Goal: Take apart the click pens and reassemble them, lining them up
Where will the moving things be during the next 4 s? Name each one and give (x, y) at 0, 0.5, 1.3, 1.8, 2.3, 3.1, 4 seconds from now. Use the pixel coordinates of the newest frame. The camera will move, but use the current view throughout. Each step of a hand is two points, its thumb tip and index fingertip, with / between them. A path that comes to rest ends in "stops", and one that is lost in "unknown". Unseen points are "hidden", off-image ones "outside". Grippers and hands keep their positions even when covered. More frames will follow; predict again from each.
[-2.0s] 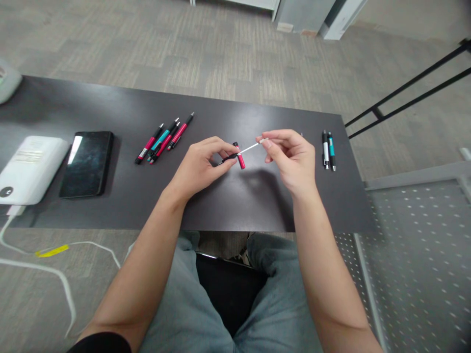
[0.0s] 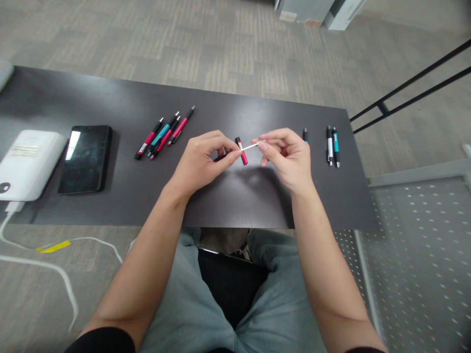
white refill with black pen tip: (243, 149) (244, 150) (241, 150) (243, 151) (245, 151) (246, 152) (225, 136)
left hand: (241, 152)/(239, 158) (244, 154)/(241, 160) (237, 152)/(240, 159) (242, 157)/(241, 159) (244, 160)/(242, 160) (244, 161)/(243, 162) (234, 147)/(223, 135)
right hand: (255, 146)/(259, 143) (255, 146)/(259, 145) (255, 145)/(260, 146) (252, 147)/(256, 143) (249, 147)/(253, 137) (249, 147)/(255, 135) (238, 160)/(245, 158)

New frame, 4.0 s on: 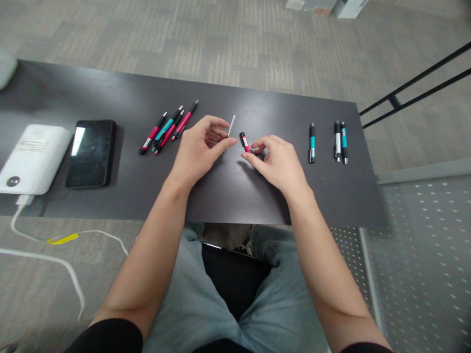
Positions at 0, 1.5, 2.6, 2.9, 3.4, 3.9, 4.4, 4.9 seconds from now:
pink click pen (barrel): (245, 143) (249, 133) (253, 144) (264, 137) (264, 136) (266, 128) (271, 125) (267, 123)
white refill with black pen tip: (230, 130) (223, 127) (233, 139) (237, 143) (244, 148) (250, 153) (248, 153) (243, 154)
left hand: (239, 142)/(228, 130) (241, 133)/(229, 129) (255, 152)/(242, 143) (255, 155)/(241, 137) (260, 160)/(239, 154) (263, 166)/(245, 159) (265, 168)/(242, 155) (264, 162)/(239, 151)
right hand: (242, 155)/(249, 154) (262, 144)/(270, 144) (248, 157)/(248, 143) (258, 148)/(256, 134) (255, 143)/(256, 135) (267, 124)/(263, 128) (267, 126)/(268, 128) (251, 137)/(268, 126)

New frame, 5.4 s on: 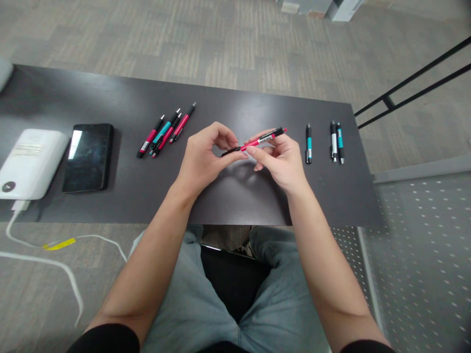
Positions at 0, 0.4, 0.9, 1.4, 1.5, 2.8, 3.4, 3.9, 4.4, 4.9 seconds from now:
pink click pen (barrel): (259, 140) (261, 147) (266, 145) (268, 145) (267, 147) (262, 152) (260, 152) stops
left hand: (258, 156)/(233, 148) (257, 154)/(236, 151) (247, 146)/(246, 143) (252, 153)/(232, 145) (252, 152)/(232, 141) (251, 155)/(230, 149) (250, 153)/(230, 148) (250, 142)/(232, 148) (247, 137)/(232, 153) (236, 144)/(234, 151)
right hand: (238, 154)/(250, 144) (238, 155)/(256, 150) (250, 149)/(269, 145) (256, 150)/(258, 146) (254, 152)/(255, 147) (251, 158)/(254, 155) (250, 157)/(254, 157) (256, 150)/(258, 154) (254, 149)/(252, 150) (254, 150)/(253, 156)

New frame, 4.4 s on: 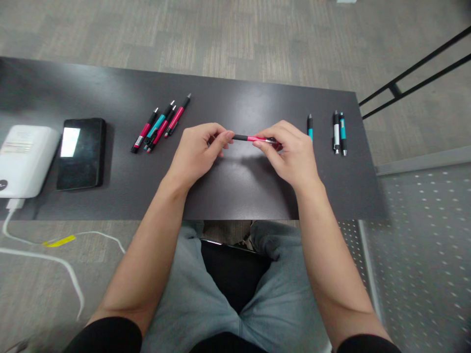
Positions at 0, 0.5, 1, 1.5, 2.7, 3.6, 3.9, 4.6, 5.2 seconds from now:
pink click pen (barrel): (256, 139) (257, 143) (288, 126) (305, 139) (276, 116) (332, 129) (328, 135) stops
teal click pen: (311, 130) (311, 130) (311, 130) (311, 130) (311, 130) (311, 130) (311, 135) (318, 134) (320, 133)
left hand: (244, 129)/(229, 147) (233, 138)/(232, 145) (250, 147)/(244, 150) (233, 122)/(224, 133) (254, 156)/(246, 161) (249, 154)/(243, 155) stops
right hand: (252, 141)/(251, 143) (252, 143)/(252, 149) (291, 104)/(277, 120) (375, 107)/(315, 140) (239, 136)/(239, 128) (319, 138)/(319, 133) (304, 135)/(310, 143) (309, 141)/(307, 147) (313, 142)/(312, 147)

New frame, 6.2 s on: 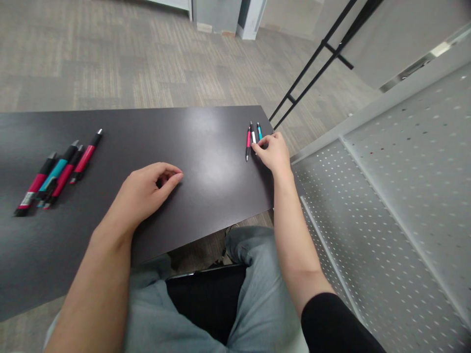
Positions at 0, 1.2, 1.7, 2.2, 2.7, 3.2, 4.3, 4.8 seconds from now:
pink click pen (barrel): (248, 142) (248, 142) (248, 142) (248, 142) (248, 142) (248, 142) (238, 142) (238, 143)
white click pen: (254, 137) (298, 143) (293, 126) (257, 146) (248, 145) (249, 141) (244, 136) (241, 138)
right hand: (254, 145)/(256, 148) (336, 113)/(308, 134) (303, 109)/(278, 117) (253, 129)/(252, 136) (251, 155)/(251, 160) (251, 152)/(249, 159) (247, 147)/(241, 144) (246, 147)/(242, 145)

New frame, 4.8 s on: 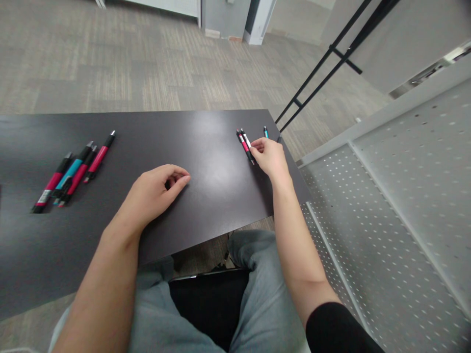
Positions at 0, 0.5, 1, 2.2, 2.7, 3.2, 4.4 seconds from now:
teal click pen: (266, 133) (267, 138) (261, 140) (251, 134) (250, 135) (253, 138) (256, 147)
right hand: (252, 150)/(248, 148) (266, 144)/(267, 143) (267, 145)/(266, 146) (249, 152)/(245, 148) (247, 150)/(245, 147) (258, 148)/(254, 145) (268, 150)/(273, 153)

